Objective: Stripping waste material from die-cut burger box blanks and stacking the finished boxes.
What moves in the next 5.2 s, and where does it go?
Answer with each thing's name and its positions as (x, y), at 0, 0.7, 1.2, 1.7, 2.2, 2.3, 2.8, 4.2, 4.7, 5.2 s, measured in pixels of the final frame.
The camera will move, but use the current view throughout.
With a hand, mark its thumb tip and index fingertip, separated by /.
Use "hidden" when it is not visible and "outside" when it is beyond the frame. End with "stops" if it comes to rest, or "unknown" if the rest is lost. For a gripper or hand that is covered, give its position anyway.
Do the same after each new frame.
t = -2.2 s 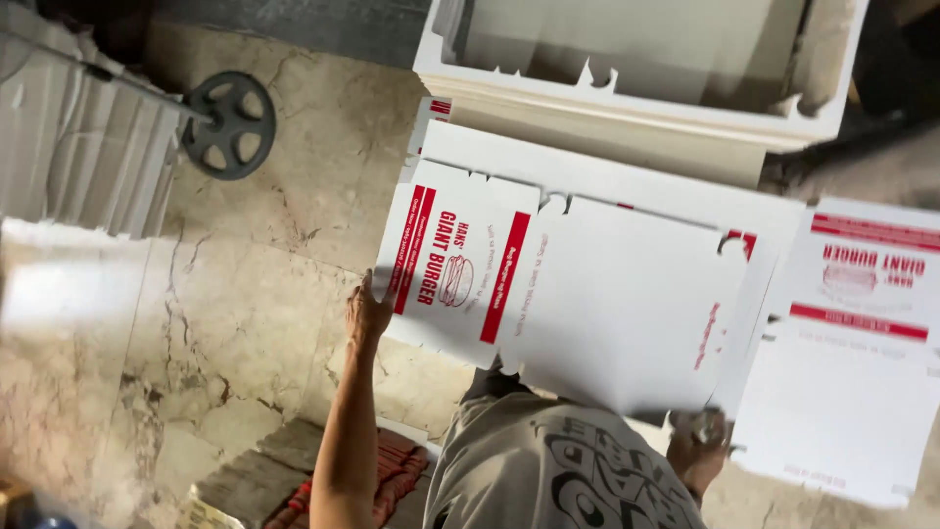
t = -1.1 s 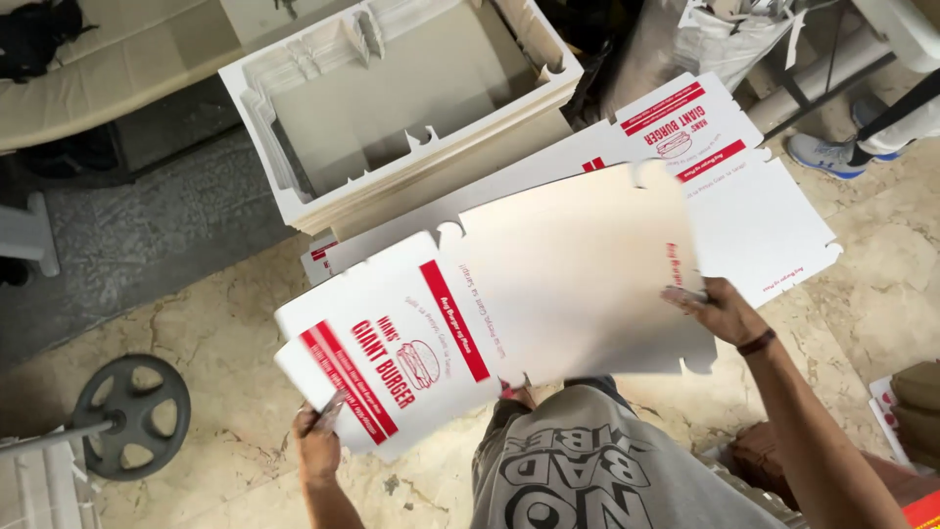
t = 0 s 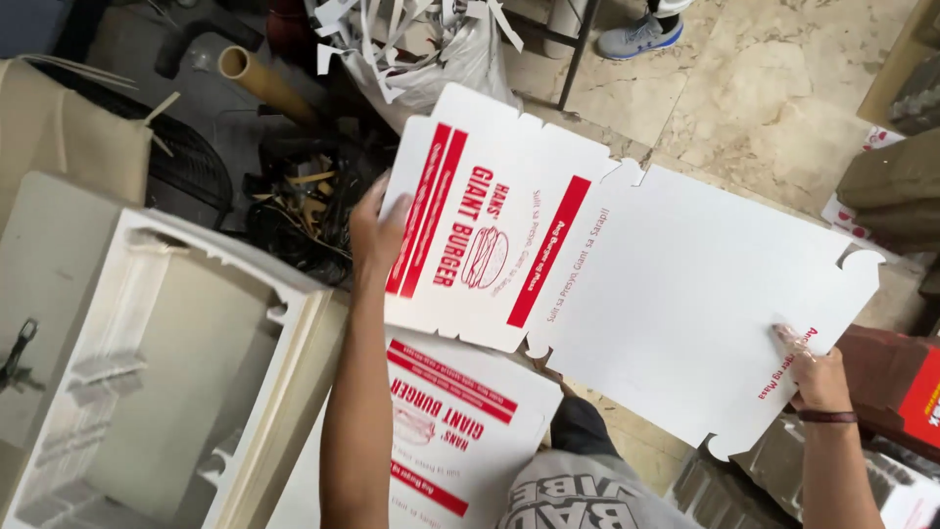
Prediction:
bunch of stripped white and red burger box blanks: (624, 272) (555, 215) (551, 211) (539, 208) stops
bunch of die-cut white and red burger box sheets: (419, 463) (419, 463) (419, 463) (419, 463) (440, 409) (442, 403) (439, 399) (446, 418) (425, 450) (421, 470)
left hand: (405, 201)/(400, 179) (439, 172)/(421, 160) (440, 179)/(428, 169) (385, 444)/(348, 440) outside outside outside outside (445, 515)/(397, 493) (513, 407)/(438, 393)
right hand: (776, 335)/(774, 324) (662, 265)/(680, 272) (654, 265)/(663, 270) (567, 335)/(570, 331) (539, 364)/(544, 347) (543, 353)/(543, 341) (517, 379)/(526, 351) (541, 429)/(553, 400) (528, 399)/(524, 388) (496, 486)/(530, 514)

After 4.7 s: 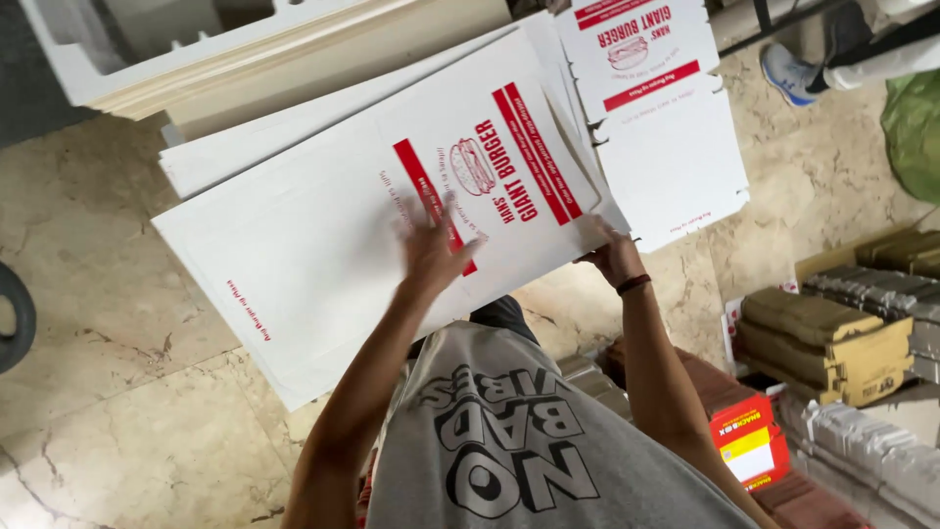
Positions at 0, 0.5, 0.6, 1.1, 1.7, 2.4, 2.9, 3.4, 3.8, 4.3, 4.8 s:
bunch of die-cut white and red burger box sheets: (394, 217) (387, 227) (384, 231) (392, 234) (410, 262) (417, 259) (426, 253) (434, 224) (432, 209) stops
left hand: (482, 240)/(447, 194) (572, 216)/(532, 152) (564, 222)/(532, 158) (475, 99)/(452, 52) (518, 144)/(510, 89) (517, 186)/(526, 117) (507, 180)/(525, 120) (446, 298)/(483, 286) (461, 300)/(499, 282) (459, 285)/(499, 271) (460, 285)/(498, 253)
right hand: (596, 217)/(588, 211) (585, 235)/(587, 276) (589, 229)/(581, 268) (585, 145)/(586, 179) (558, 105)/(575, 134) (522, 81)/(543, 82) (538, 57)/(547, 28) (535, 321)/(534, 312) (486, 300)/(484, 309) (485, 301)/(489, 303) (488, 296)/(487, 298)

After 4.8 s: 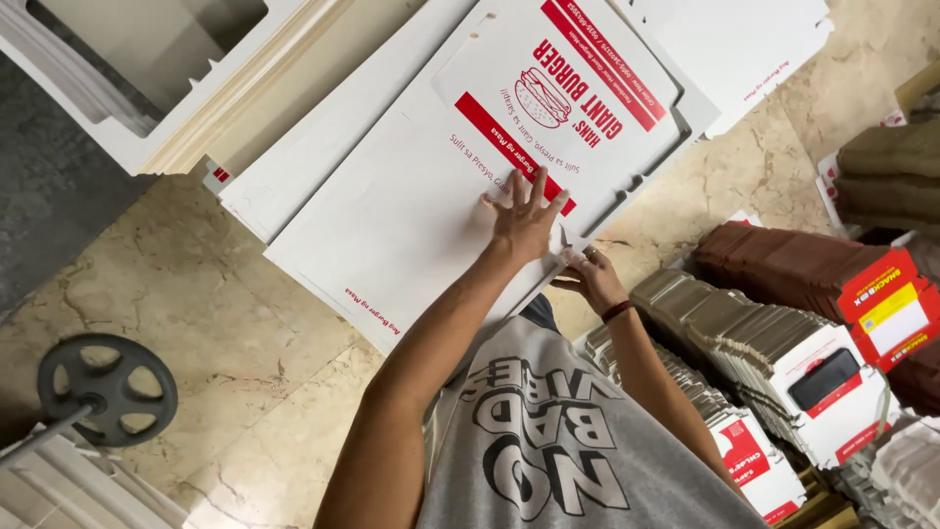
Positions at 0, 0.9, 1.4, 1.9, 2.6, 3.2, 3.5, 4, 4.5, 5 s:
bunch of die-cut white and red burger box sheets: (482, 173) (487, 174) (491, 176) (485, 190) (477, 187) (487, 199) (515, 200) (490, 153) (452, 210) (450, 190)
left hand: (537, 239)/(567, 194) (522, 267)/(555, 205) (519, 250)/(553, 202) (435, 360)/(449, 306) (426, 334)/(453, 301) (451, 145)/(406, 91) (478, 127)/(467, 126) (282, 267)/(245, 200) (420, 340)/(392, 324) (418, 318)/(413, 310)
right hand: (567, 242)/(566, 244) (547, 244)/(559, 277) (557, 250)/(559, 256) (459, 362)/(465, 352) (430, 371)/(441, 387) (495, 308)/(499, 310) (525, 317)/(515, 319) (674, 211)/(655, 205) (525, 77)/(530, 51) (622, 39)/(632, 16)

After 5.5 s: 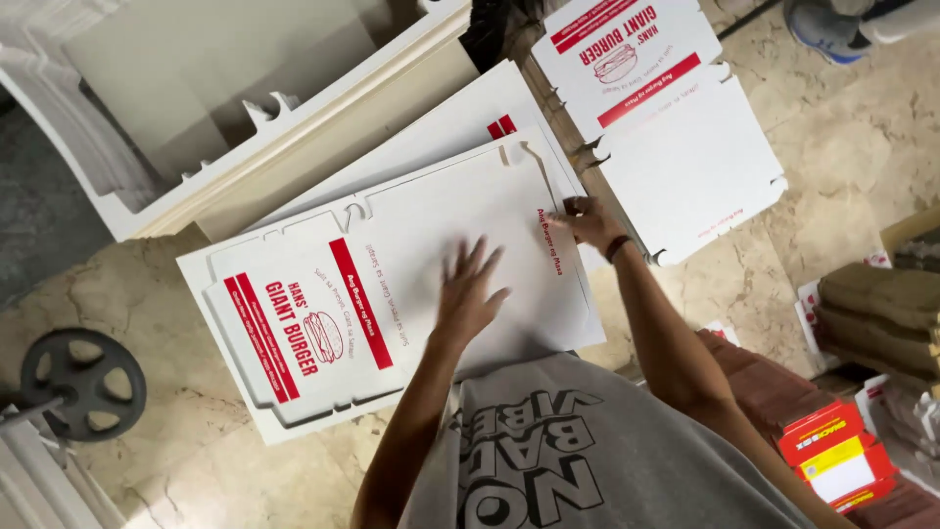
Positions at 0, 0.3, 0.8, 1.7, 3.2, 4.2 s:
bunch of die-cut white and red burger box sheets: (397, 291) (393, 289) (394, 276) (409, 260) (416, 259) (393, 275)
left hand: (509, 290)/(501, 247) (537, 263)/(531, 193) (533, 257)/(532, 197) (567, 281)/(564, 228) (555, 256)/(569, 218) (427, 351)/(429, 292)
right hand: (549, 213)/(560, 203) (550, 202)/(553, 196) (574, 223)/(592, 230) (586, 272)/(596, 285) (572, 270)/(577, 298) (454, 347)/(454, 368)

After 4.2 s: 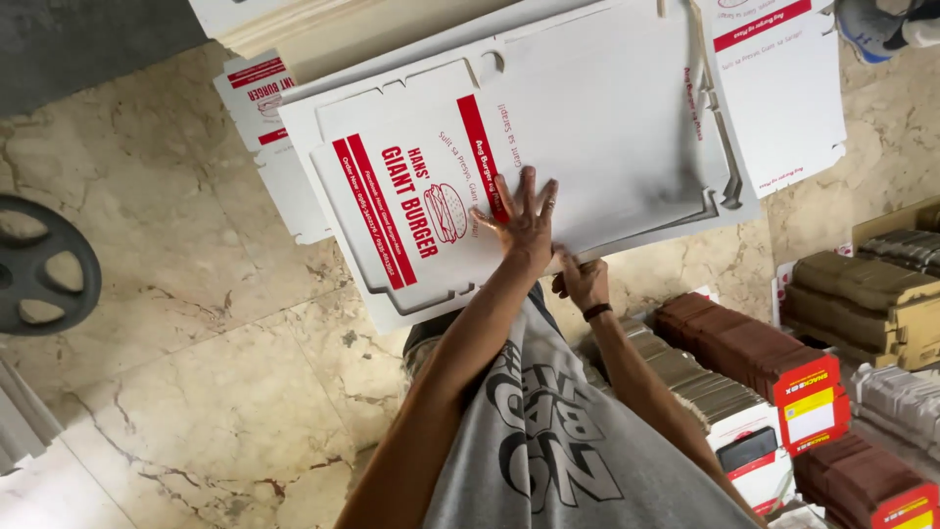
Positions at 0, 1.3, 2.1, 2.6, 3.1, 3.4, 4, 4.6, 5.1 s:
bunch of die-cut white and red burger box sheets: (521, 159) (530, 160) (550, 162) (542, 156) (522, 165) (526, 164) (537, 155) stops
bunch of white cardboard waste frames: hidden hidden hidden hidden hidden hidden (576, 140) (579, 103) outside
left hand: (536, 250)/(555, 185) (508, 256)/(534, 196) (425, 175)/(404, 125) (310, 119)/(318, 100) (376, 226)/(330, 238) (381, 268)/(359, 267) (326, 266)/(317, 262) (262, 264)/(247, 268) (156, 93)/(136, 89)
right hand: (563, 250)/(556, 273) (538, 256)/(545, 248) (697, 232)/(702, 240) (709, 191)/(717, 176) (722, 142)/(724, 141) (709, 95)/(712, 94) (762, 61)/(757, 72) outside/(818, 15) outside

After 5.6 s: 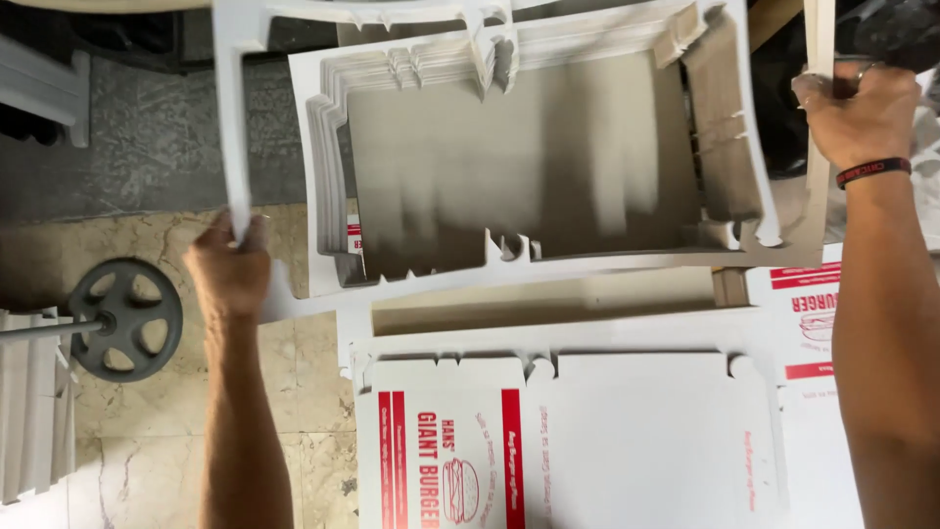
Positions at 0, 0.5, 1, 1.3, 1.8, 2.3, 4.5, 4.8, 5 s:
bunch of white cardboard waste frames: (529, 132) (522, 163) (530, 161) (514, 159) (525, 169) (560, 215) (548, 94) (560, 143) (555, 143)
left hand: (259, 219)/(261, 232) (327, 226)/(314, 249) (328, 229)/(307, 258) (330, 227)/(313, 247) (350, 266)/(292, 202) (372, 321)/(357, 264) (186, 132)/(161, 94) (315, 165)/(284, 139) (340, 184)/(300, 149)
right hand: (797, 84)/(819, 86) (759, 108)/(770, 105) (791, 81)/(816, 71) (747, 116)/(767, 119) (699, 211)/(724, 165) (691, 282)/(693, 220) unknown

